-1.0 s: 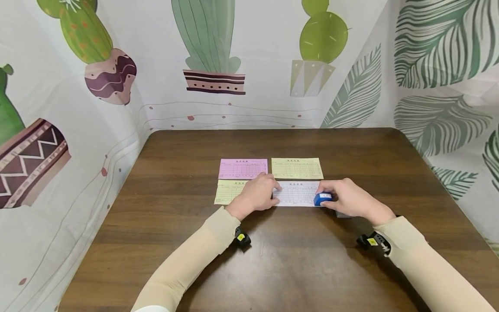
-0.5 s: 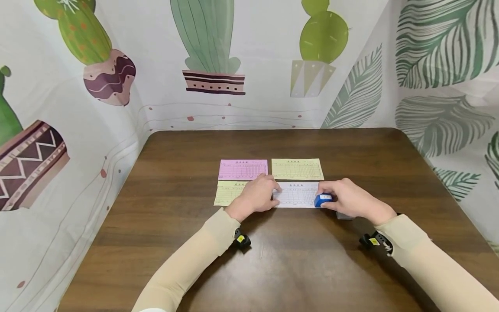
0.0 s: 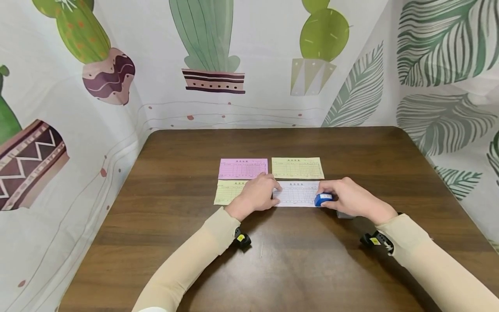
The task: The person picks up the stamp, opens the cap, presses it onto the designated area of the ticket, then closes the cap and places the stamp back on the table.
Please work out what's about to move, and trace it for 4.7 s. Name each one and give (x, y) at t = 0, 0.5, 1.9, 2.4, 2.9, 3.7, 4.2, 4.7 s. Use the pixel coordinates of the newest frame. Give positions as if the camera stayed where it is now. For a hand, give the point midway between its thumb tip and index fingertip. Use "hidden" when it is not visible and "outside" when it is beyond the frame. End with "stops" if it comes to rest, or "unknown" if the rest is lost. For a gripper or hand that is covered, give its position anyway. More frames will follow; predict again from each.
blue stamp: (324, 199) (323, 200) (333, 182) (345, 172) (348, 172) (350, 172) (353, 171) (354, 171)
left hand: (282, 196) (282, 196) (283, 195) (303, 198) (308, 201) (335, 214) (347, 217) (347, 221)
right hand: (323, 204) (322, 204) (332, 184) (344, 174) (348, 173) (351, 172) (353, 172) (355, 172)

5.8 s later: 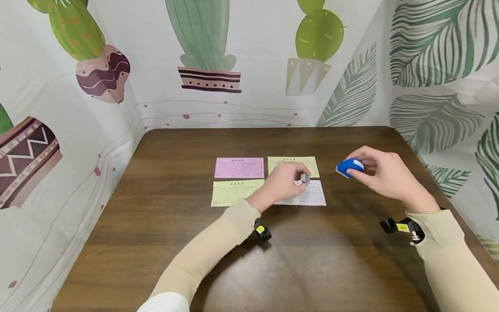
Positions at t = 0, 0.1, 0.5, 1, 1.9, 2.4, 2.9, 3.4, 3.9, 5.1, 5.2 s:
blue stamp: (349, 167) (348, 167) (338, 168) (325, 168) (315, 172) stops
right hand: (350, 168) (349, 167) (340, 169) (325, 171) (315, 176) stops

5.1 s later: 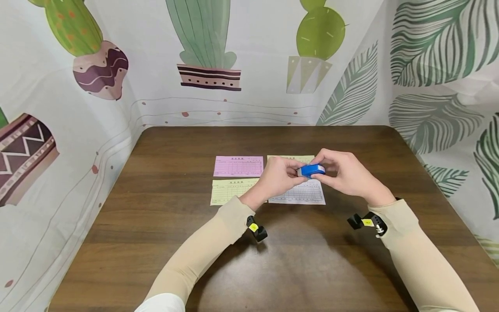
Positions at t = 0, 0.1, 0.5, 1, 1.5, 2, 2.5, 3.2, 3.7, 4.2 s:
blue stamp: (312, 170) (312, 170) (310, 172) (311, 172) (318, 168) (332, 170) (340, 172) (348, 175) (347, 179) (345, 181)
gray translucent stamp cap: (299, 172) (299, 172) (298, 174) (299, 174) (312, 175) (326, 177) (334, 179) (343, 181) (342, 185) (340, 188)
left hand: (309, 174) (309, 174) (308, 176) (305, 176) (288, 171) (270, 168) (262, 167) (257, 169) stops
right hand: (313, 174) (313, 175) (310, 176) (311, 175) (318, 170) (330, 170) (339, 172) (348, 176) (346, 179) (345, 183)

